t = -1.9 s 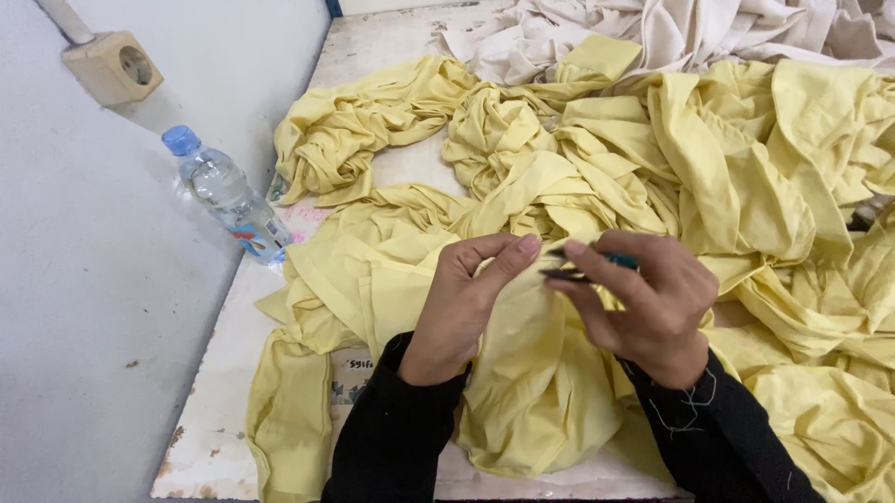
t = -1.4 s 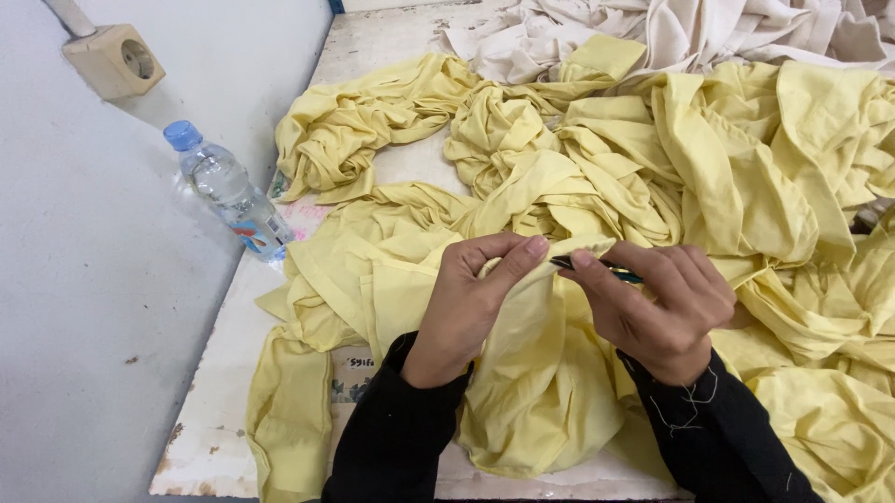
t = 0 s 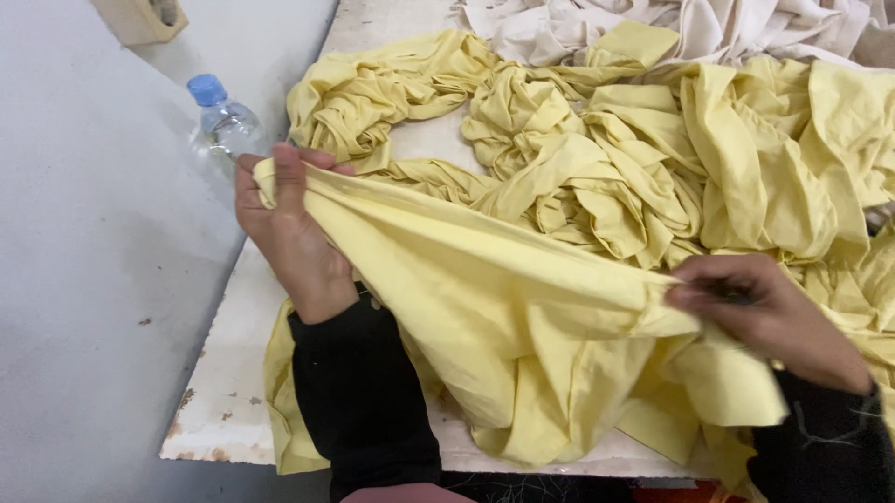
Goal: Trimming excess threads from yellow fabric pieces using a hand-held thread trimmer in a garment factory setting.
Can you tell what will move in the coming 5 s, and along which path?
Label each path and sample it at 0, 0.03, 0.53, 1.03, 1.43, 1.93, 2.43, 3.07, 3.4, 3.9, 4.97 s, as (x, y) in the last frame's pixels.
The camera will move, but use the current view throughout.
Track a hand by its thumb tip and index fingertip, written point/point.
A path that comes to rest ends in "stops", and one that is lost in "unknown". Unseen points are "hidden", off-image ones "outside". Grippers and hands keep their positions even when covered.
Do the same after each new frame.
black thread trimmer: (727, 291) (737, 286) outside (859, 242) outside outside (877, 424) (861, 388) (856, 375) (850, 362) hidden
yellow garment: (503, 314) (509, 313) (550, 254) (513, 279) (566, 293) (545, 280) (473, 299) (553, 332) (561, 432) (515, 390) (564, 292)
left hand: (283, 141)/(283, 168) (286, 141)/(285, 171) (279, 152)/(273, 165) (672, 334)/(702, 221) (561, 195)/(525, 254) (376, 131)/(403, 122) (744, 447)/(729, 391) (490, 389)/(501, 374) outside (341, 406)/(309, 379) (271, 374)/(232, 357)
right hand: (678, 304)/(660, 309) (690, 299)/(670, 302) (873, 161)/(883, 132) (804, 244)/(802, 270) (891, 252)/(868, 202) (876, 316)/(880, 276) (793, 415)/(802, 366) (661, 450)/(698, 424) (760, 456)/(797, 400) (823, 318)/(821, 313) unknown

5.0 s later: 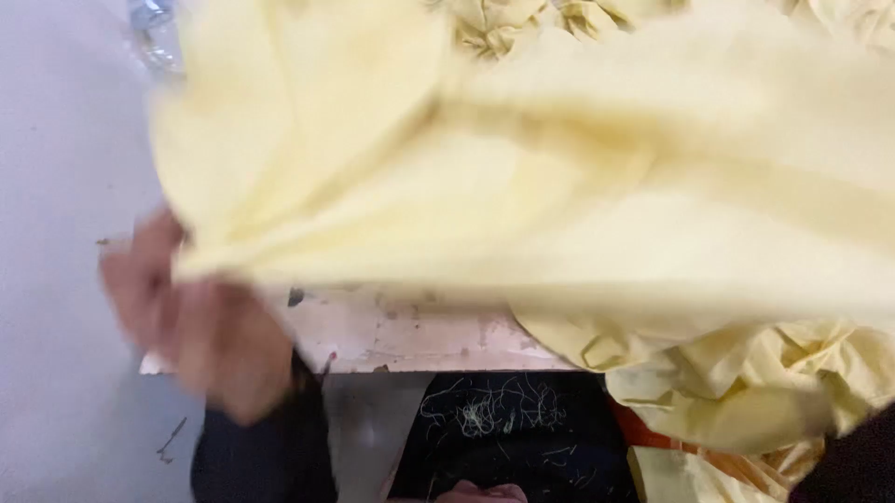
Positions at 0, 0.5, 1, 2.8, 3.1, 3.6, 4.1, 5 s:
black thread trimmer: hidden (641, 324) (775, 248) (866, 452) (542, 254) (532, 233) (565, 221) (640, 195)
yellow garment: (517, 182) (525, 293) (541, 305) (742, 268) stops
yellow garment: outside outside outside outside outside outside (509, 35) (490, 167)
left hand: (193, 263)/(135, 238) (445, 297)/(436, 261) (406, 302)/(377, 249) (473, 144)/(461, 108) (363, 107)/(323, 84) (334, 40)/(317, 65) outside (407, 243)/(418, 219)

